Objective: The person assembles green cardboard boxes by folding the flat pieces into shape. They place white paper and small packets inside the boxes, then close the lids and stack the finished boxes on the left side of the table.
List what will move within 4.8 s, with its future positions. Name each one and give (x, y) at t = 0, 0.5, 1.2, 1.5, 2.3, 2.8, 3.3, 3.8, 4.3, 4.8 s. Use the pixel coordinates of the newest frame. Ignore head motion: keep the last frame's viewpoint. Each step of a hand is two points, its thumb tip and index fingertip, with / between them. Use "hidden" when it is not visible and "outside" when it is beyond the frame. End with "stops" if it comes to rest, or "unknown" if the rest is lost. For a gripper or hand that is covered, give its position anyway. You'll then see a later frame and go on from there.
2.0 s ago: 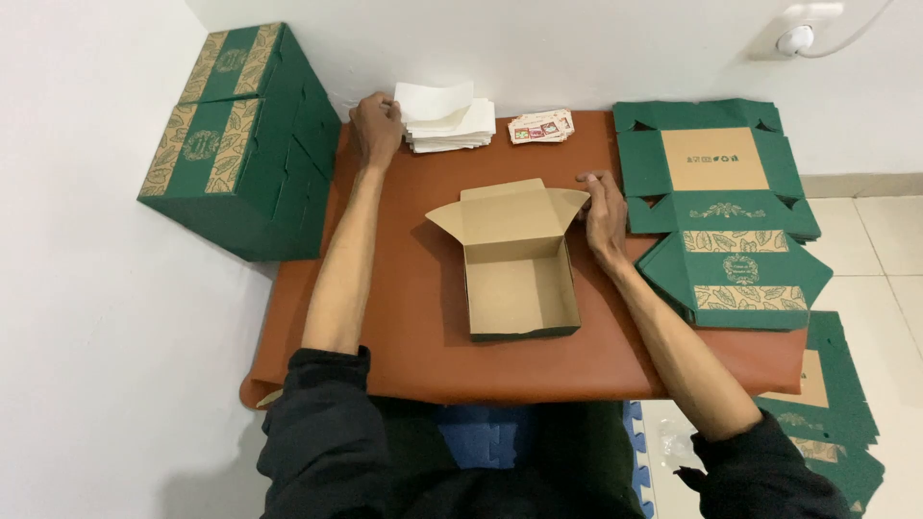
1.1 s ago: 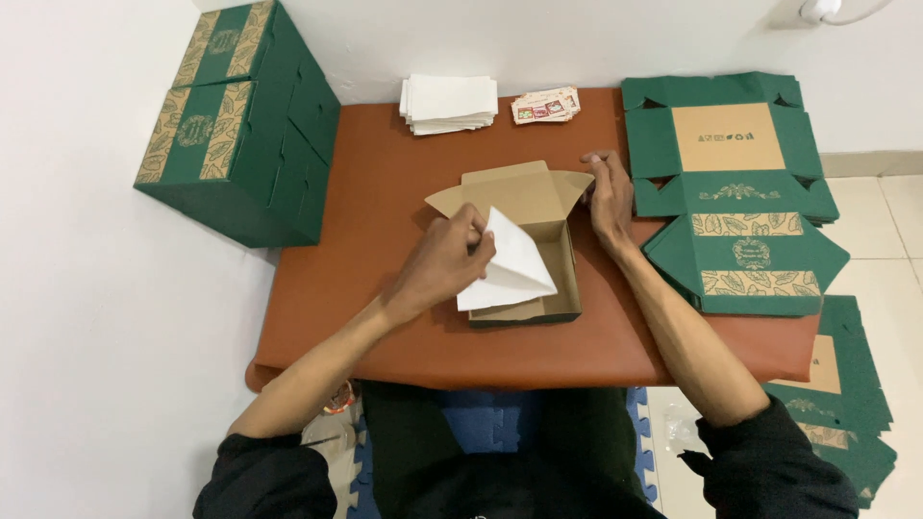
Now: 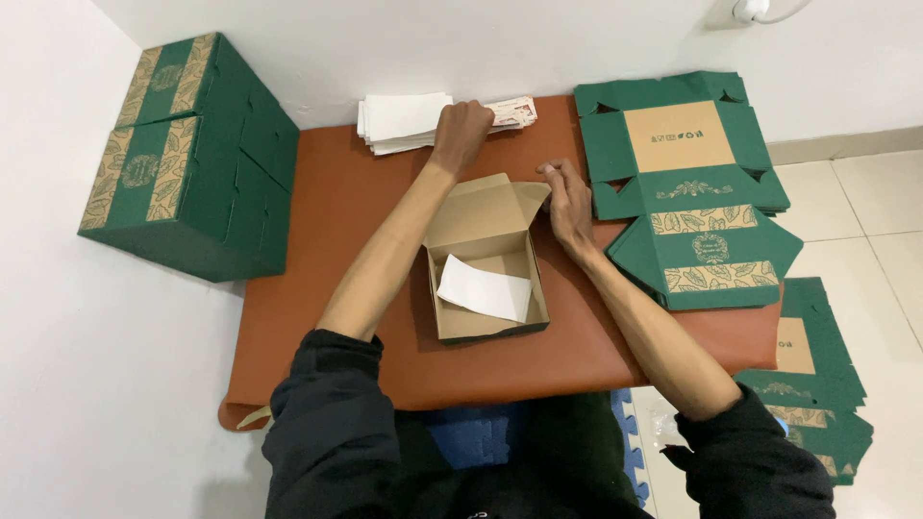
assembled green cardboard box: (483, 268) (483, 268) (485, 238) (477, 231) (479, 222) (480, 218) (474, 219) stops
small printed packet: (506, 114) (486, 291) (434, 254) (434, 254) (434, 254) (434, 254) hidden hidden hidden hidden
left hand: (474, 128)/(477, 131) (479, 305)/(465, 291) (400, 195)/(390, 185) (404, 203)/(412, 184) (439, 221)/(427, 188) (439, 229)/(431, 195) (434, 234)/(430, 199) (439, 258)/(451, 214) (454, 260)/(456, 228) (448, 247)/(456, 234)
right hand: (552, 166)/(539, 171) (546, 167)/(531, 178) (545, 170)/(556, 148) (529, 177)/(536, 170) (531, 191)/(526, 162) (526, 199)/(513, 183) (529, 232)/(505, 195) (498, 239)/(487, 215) (491, 242)/(480, 224) (493, 234)/(485, 224)

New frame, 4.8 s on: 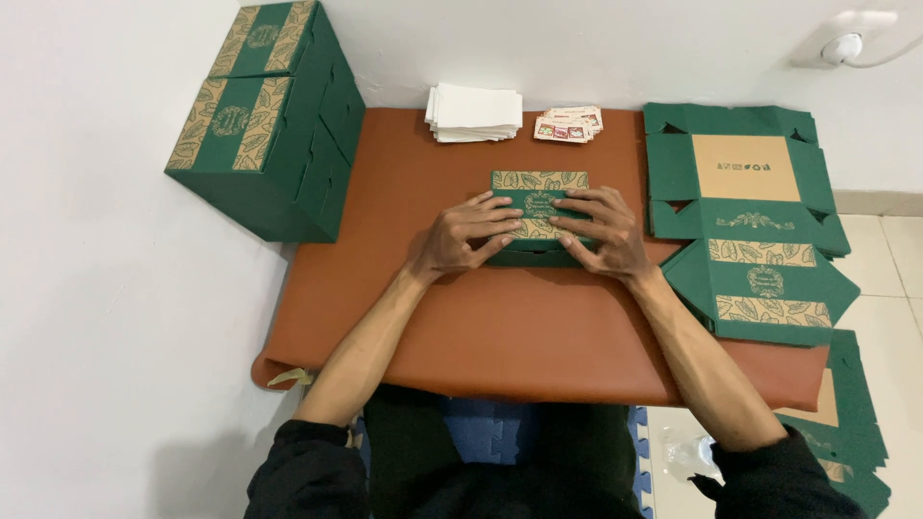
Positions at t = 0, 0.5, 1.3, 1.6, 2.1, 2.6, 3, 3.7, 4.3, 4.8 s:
assembled green cardboard box: (539, 216) (537, 217) (496, 220) (358, 292) (271, 278) stops
flat green cardboard box blank: (753, 221) (753, 221) (753, 221) (753, 221) (753, 221) (753, 221) (753, 221) (753, 221) (748, 212) (746, 200)
left hand: (512, 239)/(523, 228) (523, 258)/(534, 237) (509, 263)/(514, 239) (397, 328)/(383, 305) (314, 297)/(294, 279) (329, 293)/(297, 265) (505, 221)/(500, 191) (511, 193)/(501, 187) (504, 192)/(495, 193) (505, 194)/(494, 194)
right hand: (558, 233)/(551, 222) (539, 255)/(537, 237) (590, 205)/(569, 173) (573, 197)/(560, 182) (572, 197)/(560, 186) (564, 200)/(561, 188) (581, 202)/(572, 193) (652, 183)/(672, 170) (698, 150)/(700, 183) (734, 131)/(738, 140)

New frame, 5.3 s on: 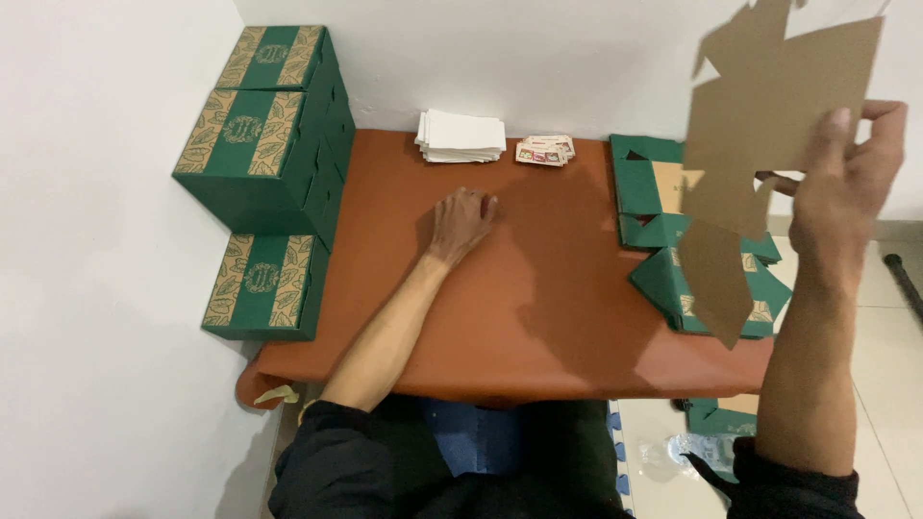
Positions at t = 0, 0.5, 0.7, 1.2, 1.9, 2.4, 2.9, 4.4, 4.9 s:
flat green cardboard box blank: (757, 151) (554, 255) (541, 276) stops
left hand: (494, 200)/(483, 205) (439, 172)/(451, 167) (458, 175)/(451, 167) (500, 239)/(506, 215) (503, 242)/(502, 214) (505, 245)/(501, 216) (484, 263)/(469, 237) (536, 387)/(524, 345) (524, 366)/(538, 345)
right hand: (845, 113)/(844, 120) (639, 220)/(639, 215) (600, 229)/(601, 222) (596, 243)/(623, 209) (586, 363)/(608, 323) (569, 344)/(560, 322) (560, 334)/(570, 298) (554, 395)/(557, 356) (550, 366)/(561, 351)

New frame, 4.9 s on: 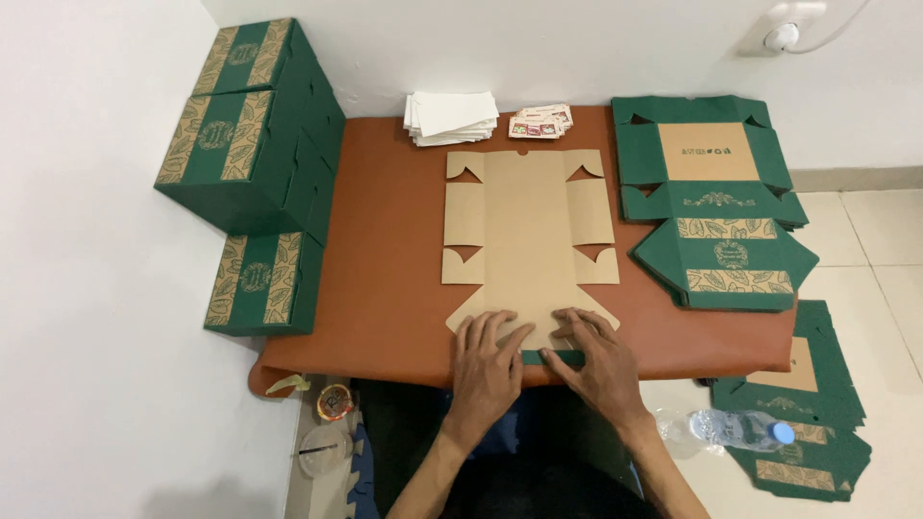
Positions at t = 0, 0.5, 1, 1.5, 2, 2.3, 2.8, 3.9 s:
left hand: (516, 351)/(530, 329) (535, 347)/(528, 305) (536, 346)/(526, 304) (535, 345)/(528, 305) (486, 290)/(457, 252) (529, 286)/(512, 257) (494, 275)/(479, 216) (526, 394)/(533, 335)
right hand: (544, 350)/(556, 334) (574, 317)/(592, 282) (554, 301)/(561, 258) (544, 298)/(539, 271) (542, 298)/(542, 269) (543, 297)/(539, 267) (549, 295)/(546, 254) (563, 389)/(568, 325)

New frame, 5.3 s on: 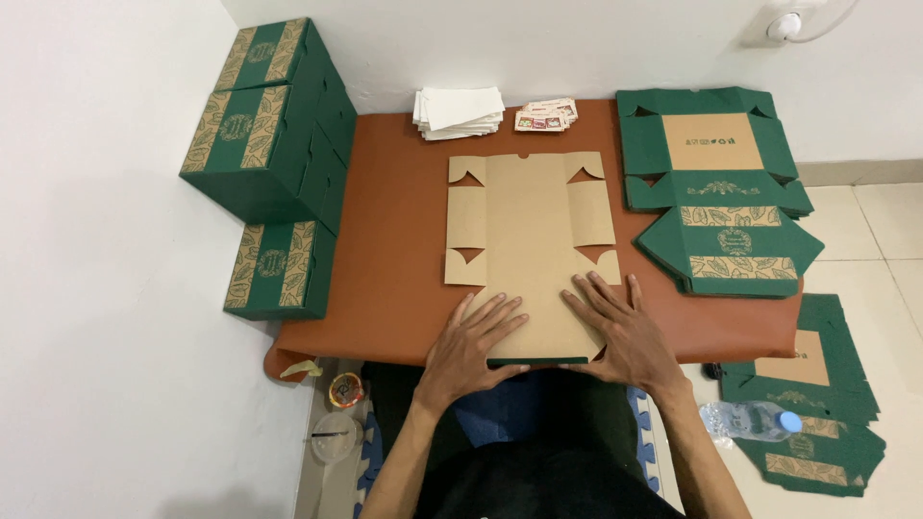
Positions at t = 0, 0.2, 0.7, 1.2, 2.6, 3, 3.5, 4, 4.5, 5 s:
flat green cardboard box blank: (531, 255) (528, 259) (535, 276) (542, 257) (529, 221) (530, 222) (529, 220) (528, 208) (531, 189) (530, 195)
left hand: (533, 372)/(530, 317) (514, 363)/(524, 322) (489, 342)/(504, 330) (506, 242)/(489, 199) (521, 201)/(503, 165) (529, 207)/(504, 166) (528, 209)/(506, 160) (512, 223)/(501, 143) (513, 185)/(485, 120) (489, 176)/(489, 175)
right hand: (557, 371)/(557, 295) (566, 361)/(559, 308) (598, 337)/(594, 330) (581, 225)/(606, 196) (524, 224)/(547, 173) (523, 236)/(544, 173) (529, 222)/(543, 172) (535, 226)/(543, 157) (566, 177)/(599, 125) (571, 184)/(591, 133)

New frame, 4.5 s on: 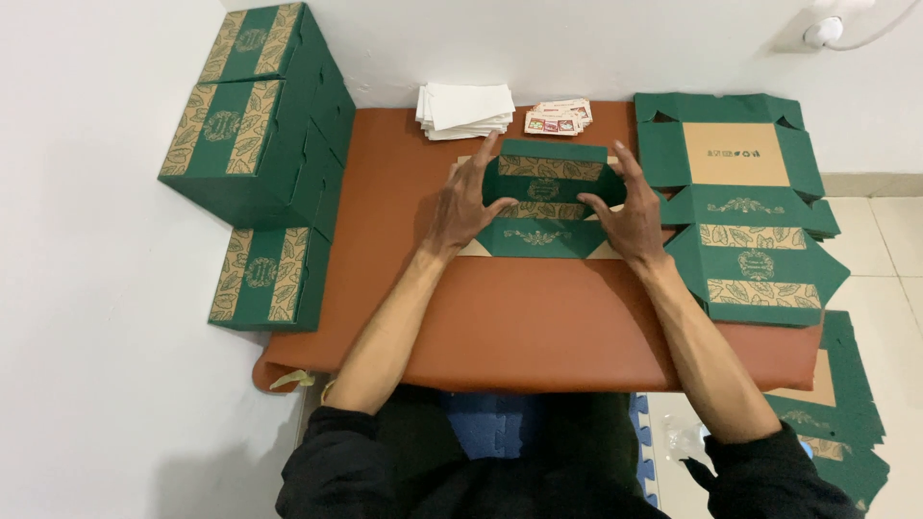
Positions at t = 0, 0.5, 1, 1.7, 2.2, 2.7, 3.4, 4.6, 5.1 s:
flat green cardboard box blank: (542, 205) (541, 211) (540, 216) (541, 229) (540, 230) (512, 240) (537, 319) (519, 252) (521, 249)
left hand: (523, 198)/(496, 129) (497, 188)/(497, 187) (472, 226)/(520, 221) (540, 232)/(540, 194) (541, 234)/(540, 194) (493, 220)/(490, 190) (541, 310)/(585, 260) (507, 206)/(511, 195) (541, 291)/(544, 249)
right hand: (580, 192)/(620, 140) (586, 201)/(612, 149) (605, 225)/(570, 227) (542, 225)/(539, 205) (542, 221)/(547, 187) (544, 241)/(566, 243) (558, 214)/(548, 194) (575, 201)/(604, 172) (575, 206)/(591, 212)

